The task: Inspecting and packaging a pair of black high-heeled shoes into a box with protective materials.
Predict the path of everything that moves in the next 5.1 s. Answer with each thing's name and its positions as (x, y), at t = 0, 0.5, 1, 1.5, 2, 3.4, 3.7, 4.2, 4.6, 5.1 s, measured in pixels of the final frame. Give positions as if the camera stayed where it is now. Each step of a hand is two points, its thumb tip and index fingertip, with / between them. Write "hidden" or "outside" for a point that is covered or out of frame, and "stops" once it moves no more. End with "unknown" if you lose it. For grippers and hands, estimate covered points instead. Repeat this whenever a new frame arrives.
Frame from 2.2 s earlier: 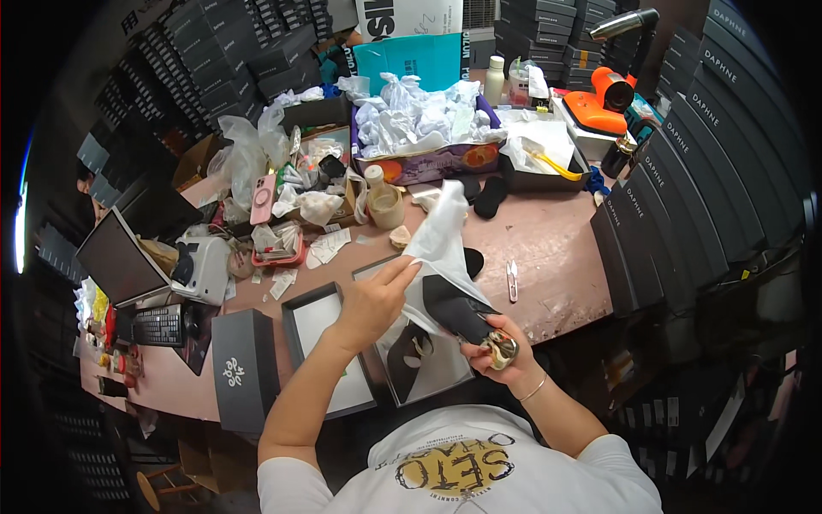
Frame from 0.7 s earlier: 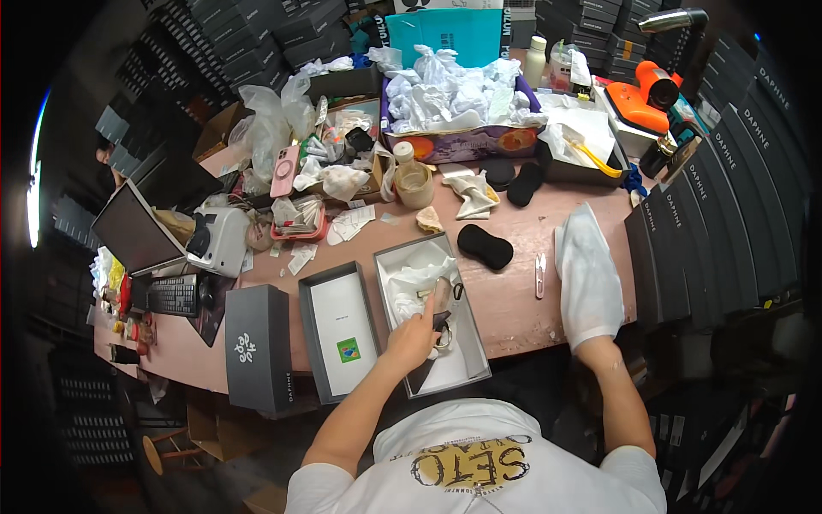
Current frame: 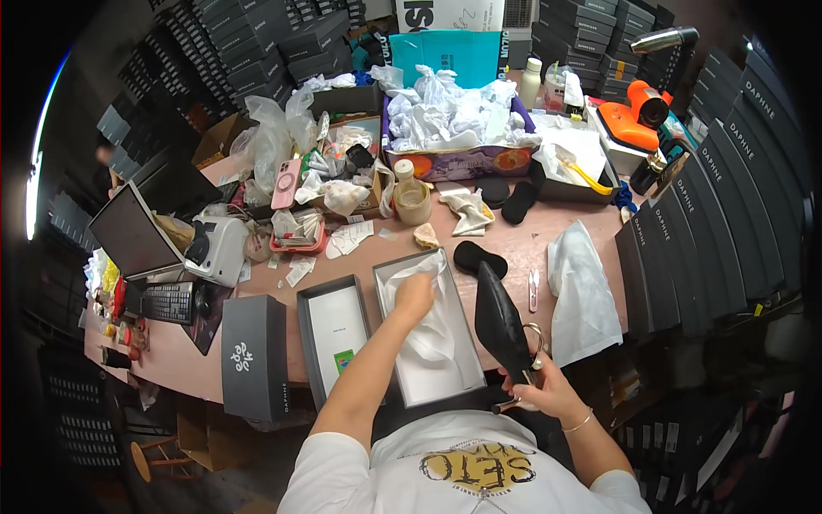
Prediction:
black high-heeled shoe: (505, 329) (440, 339) (442, 351) (454, 343) hidden hidden hidden hidden hidden hidden
white dust bag: (424, 321) (423, 261) (415, 295) (401, 282) (417, 270) (380, 307) (412, 299) (423, 348) stops
left hand: (432, 286)/(427, 277) (380, 285)/(377, 275) (411, 346)/(411, 319) (421, 323)/(428, 300) (441, 355)/(458, 335) (353, 314)/(360, 298) (433, 359)/(415, 334) (437, 340)/(431, 334) (437, 340)/(449, 313) (411, 346)/(418, 333)
right hand: (514, 390)/(513, 345) (484, 391)/(466, 335) (445, 370)/(447, 352) (479, 333)/(454, 326) (456, 302)/(440, 284) (418, 364)/(414, 334) (445, 334)/(455, 288) (496, 368)/(495, 340) (595, 355)/(611, 322) (603, 335)/(610, 317)

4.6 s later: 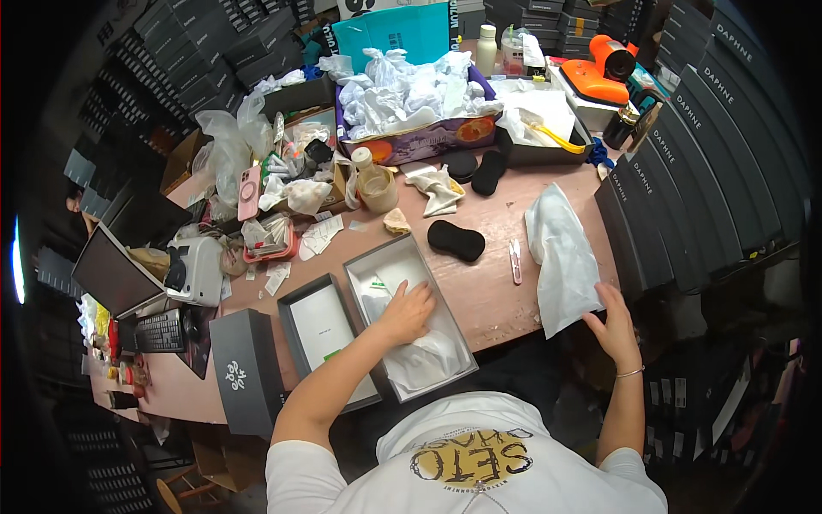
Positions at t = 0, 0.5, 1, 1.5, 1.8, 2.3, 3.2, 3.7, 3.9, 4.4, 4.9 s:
white dust bag: (563, 260) (565, 262) (532, 255) (489, 323) (433, 271) (405, 317) hidden hidden hidden hidden hidden
white dust bag: (411, 337) (409, 331) (382, 316) (382, 316) (382, 316) hidden hidden hidden hidden hidden hidden
gray shoebox base: (410, 317) (410, 317) (410, 317) (410, 317) (410, 317) (410, 317) (404, 320) (421, 130) hidden hidden hidden
gray shoebox lid: (324, 339) (324, 339) (324, 339) (324, 339) (324, 339) (325, 349) (401, 310) (379, 93) hidden hidden hidden
gray shoebox base: (261, 378) (261, 378) (261, 378) (261, 378) (261, 378) (261, 378) (261, 378) hidden hidden hidden (253, 357)
gray shoebox lid with white lettering: (243, 373) (243, 373) (243, 373) (243, 373) (243, 373) (243, 373) (243, 373) hidden hidden hidden (238, 347)
left hand: (425, 326)/(433, 296) (399, 337)/(404, 322) (490, 252)/(520, 264) (484, 278)/(479, 241) (426, 281)/(405, 258) (372, 359)/(361, 348) (369, 338)/(370, 327) (287, 177)/(345, 138) unknown
right hand: (590, 321)/(602, 284) (596, 297)/(601, 278) (521, 296)/(501, 270) (535, 379)/(533, 304) (473, 290)/(455, 258) (412, 311)/(398, 292) (423, 312)/(433, 308) (446, 337)/(378, 291) unknown

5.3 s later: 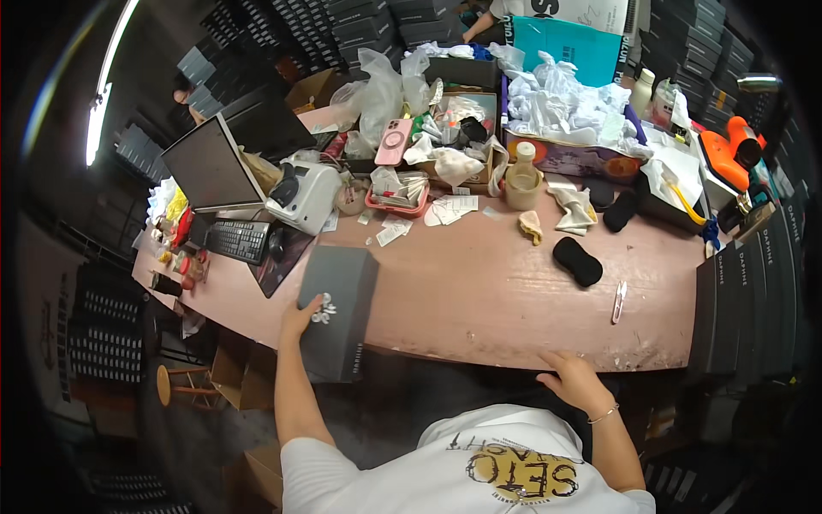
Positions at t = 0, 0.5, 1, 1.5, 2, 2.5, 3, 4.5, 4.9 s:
gray shoebox base: (347, 321) (515, 320) stops
gray shoebox lid with white lettering: (331, 311) (516, 311) (420, 327) (408, 340) stops
white dust bag: hidden hidden (517, 309) (538, 310) (523, 341) (493, 304) (510, 301) (435, 303) (435, 303)
black high-heeled shoe: hidden hidden hidden hidden hidden hidden hidden (464, 330) (433, 320)
crumpled white paper wad: hidden hidden hidden hidden hidden hidden hidden (508, 330) (544, 287)
left hand: (324, 299)/(311, 303) (474, 312)/(484, 315) (411, 321)/(399, 288) (519, 343)/(518, 331) (507, 304)/(526, 295) (477, 304)/(480, 285) (459, 267)/(465, 245) (463, 364)/(472, 334) (424, 342)/(441, 325)
right hand: (540, 379)/(540, 352) (559, 317)/(556, 321) (505, 343)/(509, 302) (549, 297)/(548, 280) (543, 282)/(547, 287) (523, 344)/(524, 314) (546, 334)/(547, 299) (502, 351)/(514, 305) (487, 348)/(498, 318)

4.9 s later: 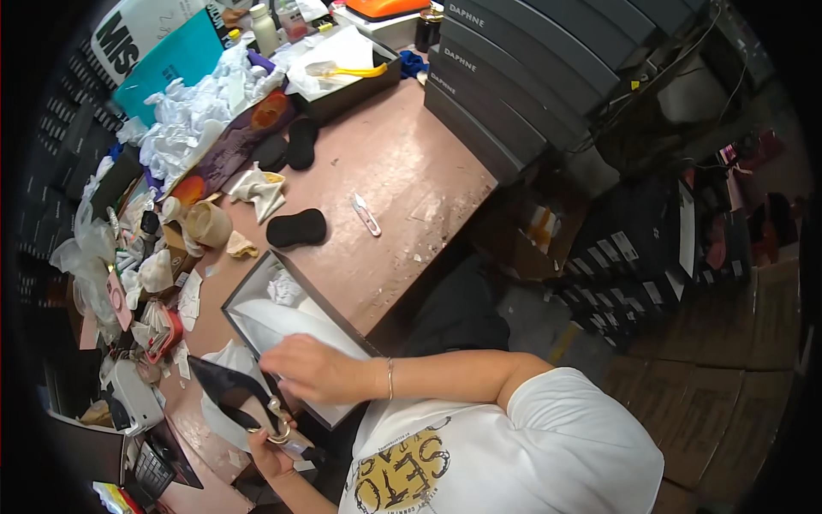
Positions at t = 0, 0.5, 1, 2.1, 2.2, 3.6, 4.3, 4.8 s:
black high-heeled shoe: (252, 406) (274, 397) (286, 411) (313, 373) (314, 375) (316, 376) (293, 413) (321, 399)
left hand: (264, 429)/(264, 400) (305, 414)/(290, 399) (232, 394)/(252, 374) (262, 348)/(264, 316) (263, 347)/(266, 315) (250, 355)/(258, 325) (251, 413)/(262, 395) (284, 392)/(283, 366)
right hand: (289, 393)/(266, 366) (264, 433)/(266, 401) (280, 447)/(284, 413) (417, 251)/(399, 253) (420, 251)/(400, 254) (409, 332)/(390, 318) (300, 454)/(289, 416) (379, 449)/(359, 423)

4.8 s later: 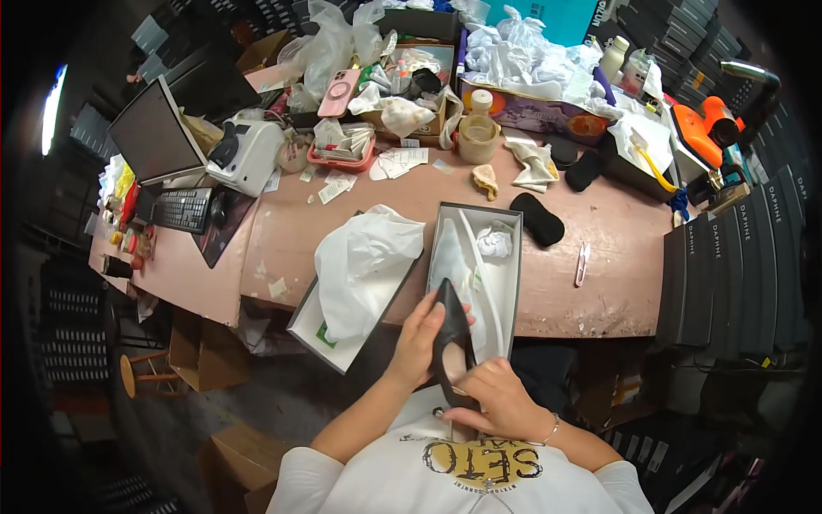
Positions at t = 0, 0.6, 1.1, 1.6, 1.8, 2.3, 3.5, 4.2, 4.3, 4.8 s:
black high-heeled shoe: (453, 344) (429, 313) (420, 300) (422, 294) (401, 276) (378, 298) (420, 278) (401, 299) (398, 294) (378, 247)
crumpled white paper wad: (495, 242) (460, 271) (420, 305) (423, 290) hidden hidden (387, 282) (373, 282) (371, 282) (366, 227)
left hand: (434, 310)/(443, 290) (428, 327)/(450, 307) (425, 335)/(424, 292) (434, 325)/(437, 298) (398, 290)/(415, 278) (372, 282)/(411, 263) (352, 274)/(380, 260) (332, 300)/(356, 285) (335, 290)/(360, 276) (364, 226)/(356, 212)
right hand: (449, 419)/(455, 387) (494, 241)/(489, 223) (433, 323)/(436, 294) (426, 292)/(428, 239) (425, 297)/(428, 227) (424, 382)/(419, 331) (468, 314)/(468, 313) (465, 310)/(462, 287) (448, 326)/(451, 288) (425, 338)/(446, 276)

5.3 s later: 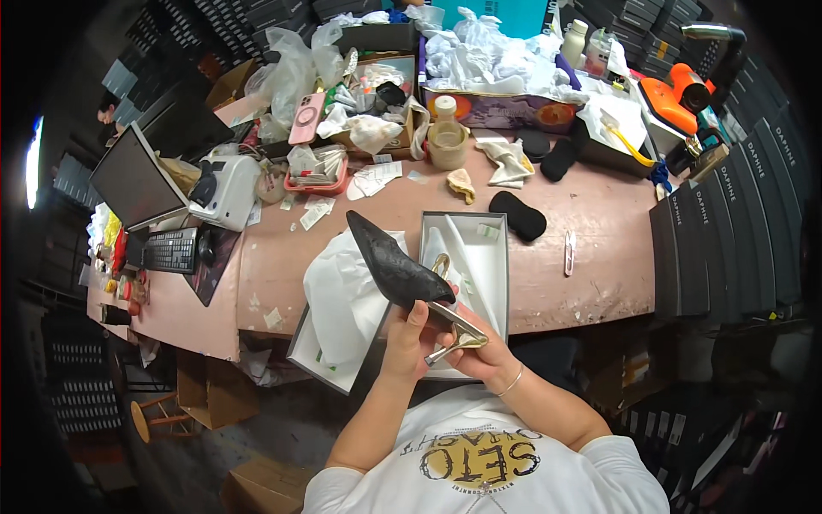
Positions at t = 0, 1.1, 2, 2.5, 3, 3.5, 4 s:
black high-heeled shoe: (411, 283) (397, 262) (415, 280) (426, 291) (414, 289) stops
white cleaning cloth: (505, 161) (495, 157) (465, 364) (442, 346) (444, 372) (436, 363) (428, 339)
left hand: (412, 302)/(439, 286) (399, 291)/(415, 283) (401, 312)/(429, 296) (421, 315)/(429, 290) (406, 313)/(424, 292) (407, 309)/(421, 291) (392, 307)/(420, 298)
right hand: (461, 307)/(437, 297) (496, 154)/(495, 144) (472, 359)/(466, 345) (451, 365)/(444, 349) (451, 376)/(438, 363) (445, 371)/(435, 354) (441, 361)/(431, 345)

